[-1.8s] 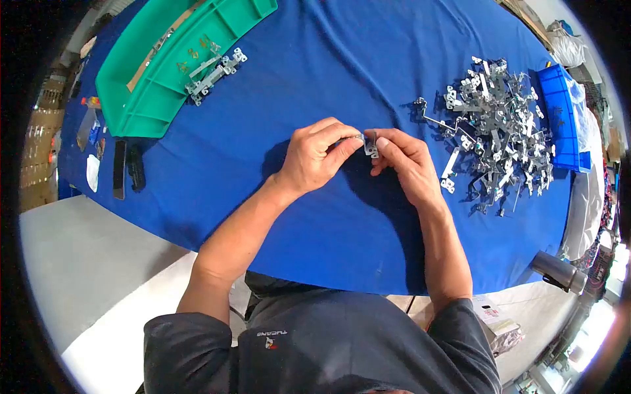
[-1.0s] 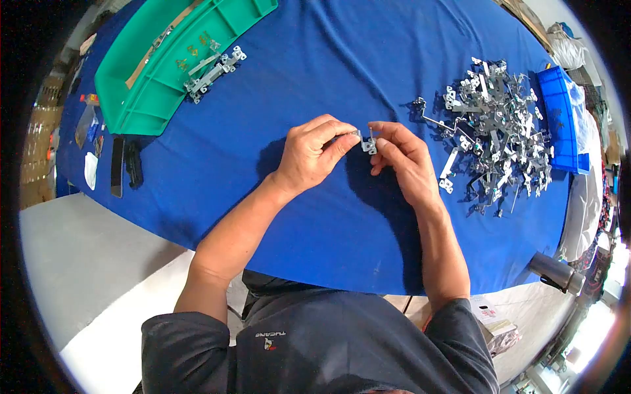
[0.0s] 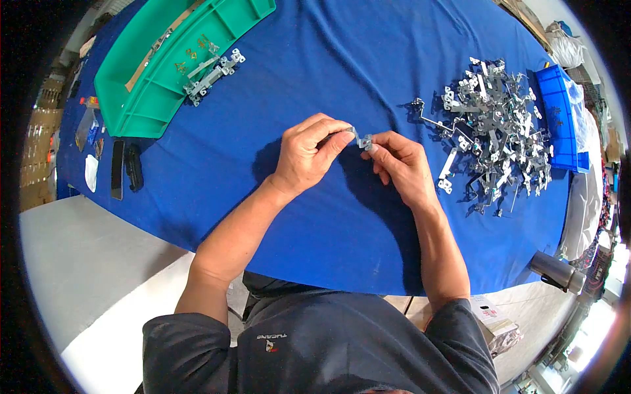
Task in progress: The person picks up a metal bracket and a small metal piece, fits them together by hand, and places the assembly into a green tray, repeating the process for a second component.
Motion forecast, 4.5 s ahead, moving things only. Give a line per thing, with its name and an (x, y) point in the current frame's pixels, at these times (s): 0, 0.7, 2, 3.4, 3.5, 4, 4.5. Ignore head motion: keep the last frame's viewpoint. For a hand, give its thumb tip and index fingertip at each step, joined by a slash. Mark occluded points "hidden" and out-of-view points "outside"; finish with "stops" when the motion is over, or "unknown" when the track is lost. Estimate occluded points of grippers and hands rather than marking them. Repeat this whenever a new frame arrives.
silver metal bracket: (361, 141) (369, 155) (367, 150) (370, 161) (371, 160) (358, 137) (366, 148)
left hand: (350, 134)/(348, 127) (358, 149)/(357, 141) (355, 143)/(353, 136) (361, 153)/(359, 146) (360, 153)/(358, 146) (345, 131)/(343, 126) (355, 142)/(352, 137)
right hand: (370, 144)/(364, 146) (381, 136)/(372, 141) (393, 128)/(381, 131) (385, 130)/(378, 133) (387, 131)/(379, 134) (371, 143)/(365, 146) (375, 141)/(366, 140)

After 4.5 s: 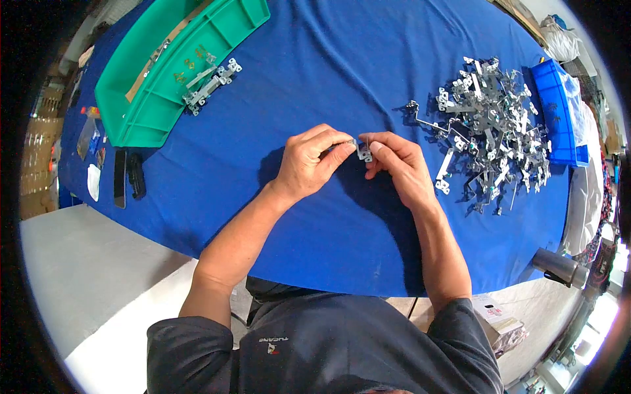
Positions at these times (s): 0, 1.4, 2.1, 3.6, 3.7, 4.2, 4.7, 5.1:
right hand: (371, 145)/(362, 144) (380, 137)/(373, 137) (367, 148)/(362, 150) (371, 144)/(365, 147) (377, 140)/(369, 144) (366, 149)/(360, 152) stops

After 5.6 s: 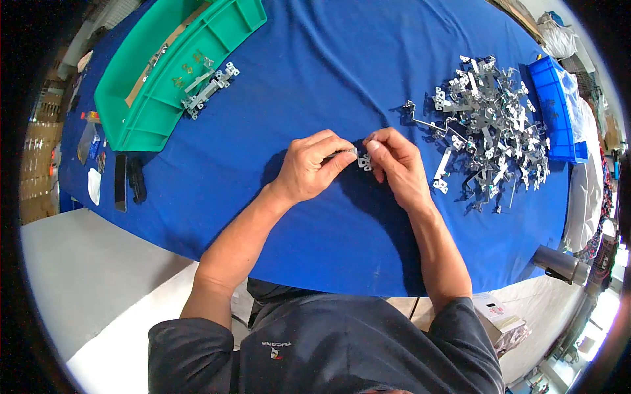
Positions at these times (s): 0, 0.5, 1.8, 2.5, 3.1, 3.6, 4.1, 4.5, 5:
silver metal bracket: (362, 161) (351, 142) (353, 145) (351, 143) (351, 143) (354, 148) stops
left hand: (351, 156)/(349, 150) (339, 137)/(335, 135) (342, 141)/(338, 137) (341, 138)/(336, 136) (340, 138)/(338, 135) (343, 141)/(339, 137) (349, 147)/(345, 141) stops

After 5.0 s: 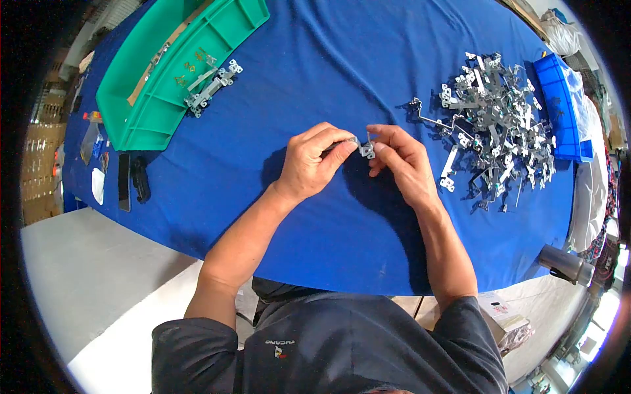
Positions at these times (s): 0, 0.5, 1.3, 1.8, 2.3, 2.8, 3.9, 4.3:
silver metal bracket: (364, 150) (358, 140) (364, 151) (357, 140) (360, 144) (364, 149) (355, 135) (357, 137)
left hand: (353, 145)/(351, 140) (345, 135)/(342, 132) (355, 144)/(351, 140) (346, 135)/(342, 132) (350, 139)/(346, 135) (355, 145)/(351, 141) (344, 131)/(340, 132) (346, 133)/(342, 135)
right hand: (377, 141)/(367, 134) (375, 143)/(367, 147) (376, 142)/(367, 140) (372, 144)/(365, 146) (370, 147)/(364, 148) (375, 141)/(367, 140) (369, 148)/(364, 151) (370, 149)/(366, 152)

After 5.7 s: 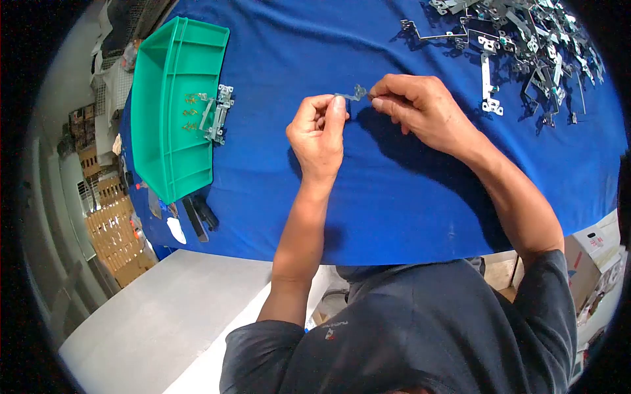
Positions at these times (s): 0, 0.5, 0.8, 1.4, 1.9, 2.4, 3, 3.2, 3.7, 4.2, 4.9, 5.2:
silver metal bracket: (354, 95) (355, 96) (354, 96) (357, 99) (363, 105) (352, 95) (354, 97) (356, 97) (356, 98) (370, 107) (355, 97) (355, 97)
small dark metal piece: (370, 96) (370, 96) (369, 98) (370, 97) (368, 98) (369, 93) (370, 97) (371, 96) (371, 97) (381, 73) (370, 98) (368, 99)
left hand: (337, 97)/(340, 100) (338, 98)/(340, 101) (339, 98)/(339, 101) (347, 102)/(344, 107) (355, 105)/(351, 107) (339, 100)/(339, 101) (340, 100)/(341, 103) (341, 99)/(342, 101) (346, 101)/(342, 100) (357, 106)/(354, 103) (340, 99)/(339, 97) (340, 99)/(338, 97)
right hand: (375, 100)/(375, 99) (377, 104)/(377, 101) (376, 105)/(377, 100) (376, 106)/(380, 103) (376, 101)/(375, 94) (376, 98)/(377, 100) (376, 104)/(379, 100) (376, 103)/(380, 101) (374, 106)/(376, 97) (383, 83)/(385, 86) (377, 107)/(374, 99) (376, 107)/(374, 100)

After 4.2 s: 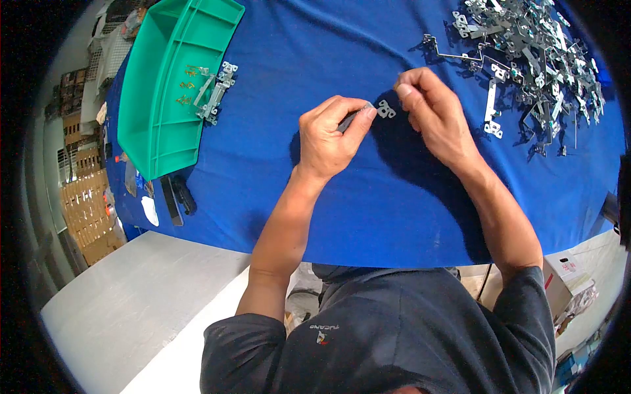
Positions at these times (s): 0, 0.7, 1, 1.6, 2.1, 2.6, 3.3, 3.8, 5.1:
silver metal bracket: (381, 109) (368, 98) (367, 97) (371, 99) (373, 101) (369, 97) (380, 107) (371, 98) (369, 99)
small dark metal piece: (398, 79) (382, 101) (380, 101) (382, 99) (393, 88) (382, 100) (392, 88) (383, 99) (382, 99)
left hand: (369, 106)/(365, 103) (353, 97)/(351, 95) (352, 97)/(350, 94) (358, 101)/(354, 98) (359, 101)/(357, 100) (356, 97)/(354, 96) (369, 107)/(365, 103) (357, 100)/(354, 97) (356, 99)/(355, 97)
right hand: (399, 89)/(399, 92) (387, 110)/(385, 103) (387, 110)/(385, 104) (386, 109)/(387, 104) (394, 94)/(392, 94) (386, 109)/(390, 106) (395, 92)/(394, 91) (386, 109)/(389, 104) (386, 110)/(390, 106)

